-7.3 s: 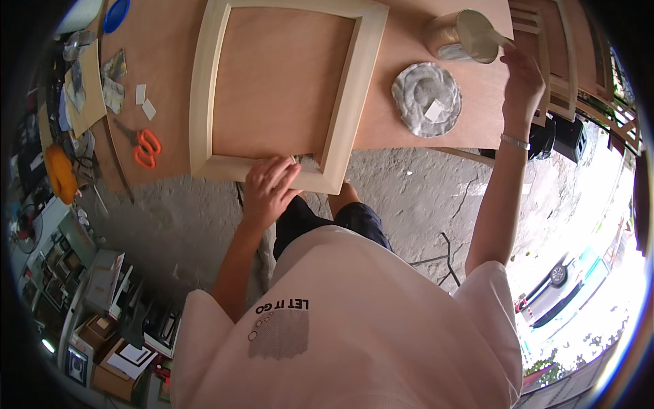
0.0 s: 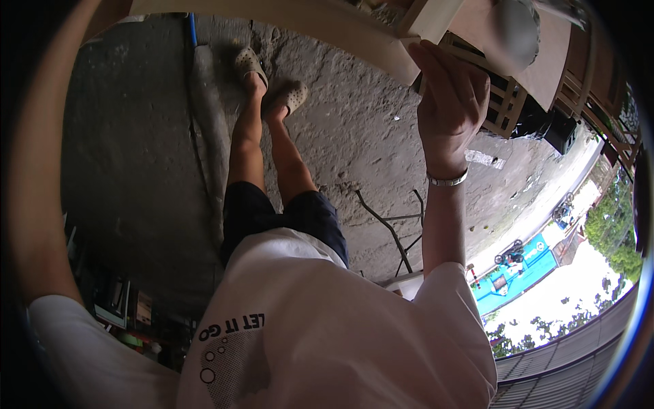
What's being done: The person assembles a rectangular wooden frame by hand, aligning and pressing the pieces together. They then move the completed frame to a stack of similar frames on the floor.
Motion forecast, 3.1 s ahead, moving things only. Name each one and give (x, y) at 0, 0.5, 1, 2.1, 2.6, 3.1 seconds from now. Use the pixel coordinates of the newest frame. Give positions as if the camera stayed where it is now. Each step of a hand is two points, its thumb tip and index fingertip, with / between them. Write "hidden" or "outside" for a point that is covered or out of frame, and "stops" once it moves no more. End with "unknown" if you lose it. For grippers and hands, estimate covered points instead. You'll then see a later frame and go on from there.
small white spreader card: (410, 43) (411, 52) (410, 120) (420, 68) hidden hidden
right hand: (431, 73)/(415, 48) (433, 81)/(417, 56) (426, 142)/(418, 126) (428, 82)/(426, 72) (582, 31)/(579, 27) outside

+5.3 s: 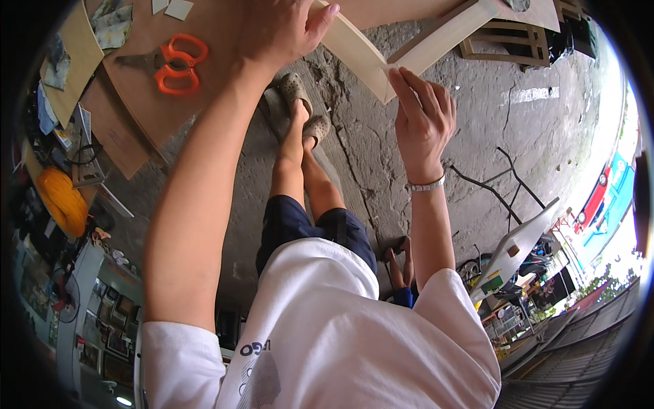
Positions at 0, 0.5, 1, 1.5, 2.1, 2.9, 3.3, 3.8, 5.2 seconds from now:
light wooden picture frame: (393, 20) (390, 25) (395, 25) outside outside outside outside outside (392, 15)
small white spreader card: (389, 67) (391, 98) (389, 69) (436, 82) hidden hidden hidden (393, 77) (400, 79)
left hand: (338, 9)/outside (338, 5)/outside (337, 7)/outside (330, 9)/outside (328, 28)/(320, 11) (327, 26)/(319, 13) (328, 16)/(321, 2) (335, 7)/outside (337, 4)/outside
right hand: (407, 100)/(395, 72) (402, 128)/(390, 104) (406, 101)/(393, 74) (448, 100)/(446, 82) unknown

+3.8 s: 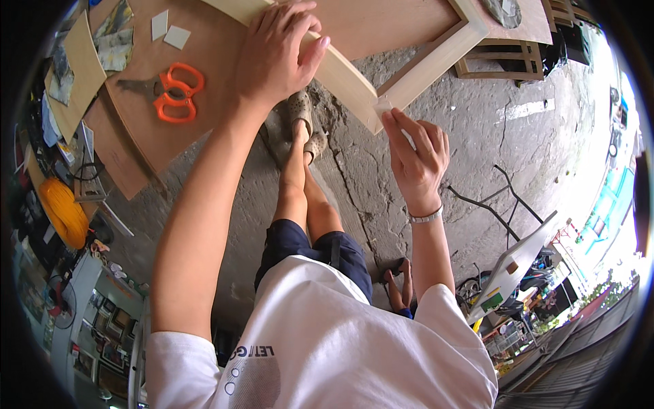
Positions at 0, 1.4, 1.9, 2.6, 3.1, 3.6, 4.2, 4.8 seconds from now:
light wooden picture frame: (363, 26) (379, 45) (375, 40) stops
small white spreader card: (382, 107) (390, 108) (379, 137) (376, 141) (373, 115) (383, 96) (393, 94) (396, 111)
right hand: (398, 135)/(389, 113) (403, 136)/(392, 116) (399, 157)/(385, 139) (394, 162)/(378, 140) (390, 142)/(375, 119) (400, 124)/(384, 101) (405, 121)/(395, 102) (404, 135)/(393, 117)

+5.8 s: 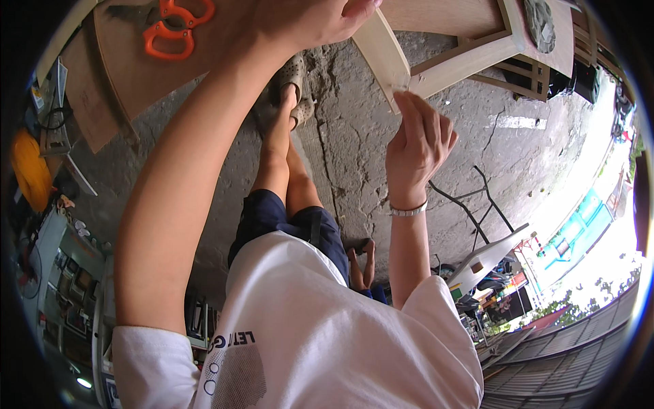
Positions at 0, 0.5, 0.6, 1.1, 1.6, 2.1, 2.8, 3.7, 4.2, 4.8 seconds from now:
light wooden picture frame: (425, 20) (427, 20) (426, 19) (426, 19) (425, 17) (423, 17) (423, 17) outside outside outside
small white spreader card: (400, 89) (420, 76) (416, 85) (417, 81) (393, 122) (403, 91) (413, 88) (500, 135) (521, 150) (544, 38)
left hand: outside outside outside outside outside outside outside outside (335, 11)/outside outside
right hand: (408, 119)/(400, 96) (429, 107)/(424, 85) (421, 115)/(417, 92) (424, 114)/(418, 88) (406, 148)/(399, 123) (411, 125)/(403, 98) (421, 116)/(414, 93) (396, 238)/(396, 235) (504, 147)/(499, 145) (578, 26)/(575, 18)

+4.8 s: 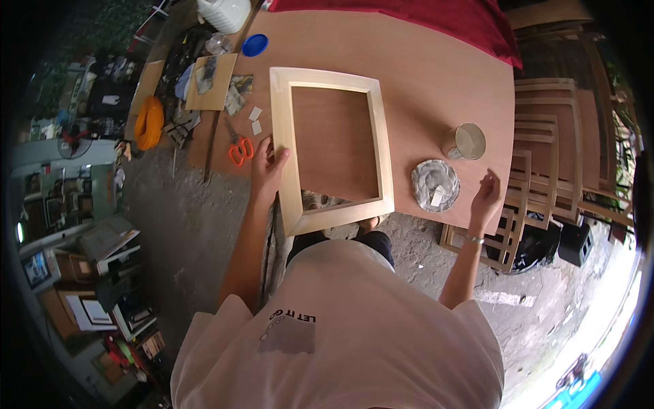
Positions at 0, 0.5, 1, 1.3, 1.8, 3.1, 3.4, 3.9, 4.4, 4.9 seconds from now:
light wooden picture frame: (332, 146) (347, 111) (320, 100) (282, 97) (264, 132) (274, 115) (314, 105) (308, 107) (287, 123) (276, 135)
left hand: (284, 146)/(276, 134) (268, 158)/(268, 141) (214, 146)/(220, 130) (186, 176)/(190, 153) (188, 214)/(198, 194) (181, 232)/(205, 185) (156, 215)/(202, 138) (132, 180)/(196, 98) (123, 194)/(180, 114) (118, 206)/(169, 125)
right hand: (485, 176)/(485, 169) (493, 144)/(491, 138) (497, 144)/(493, 133) (471, 142)/(464, 139) (457, 143)/(457, 144) (436, 210)/(435, 191) (374, 231)/(378, 208) (357, 229)/(365, 208) (347, 231)/(348, 210) (338, 237)/(339, 215)

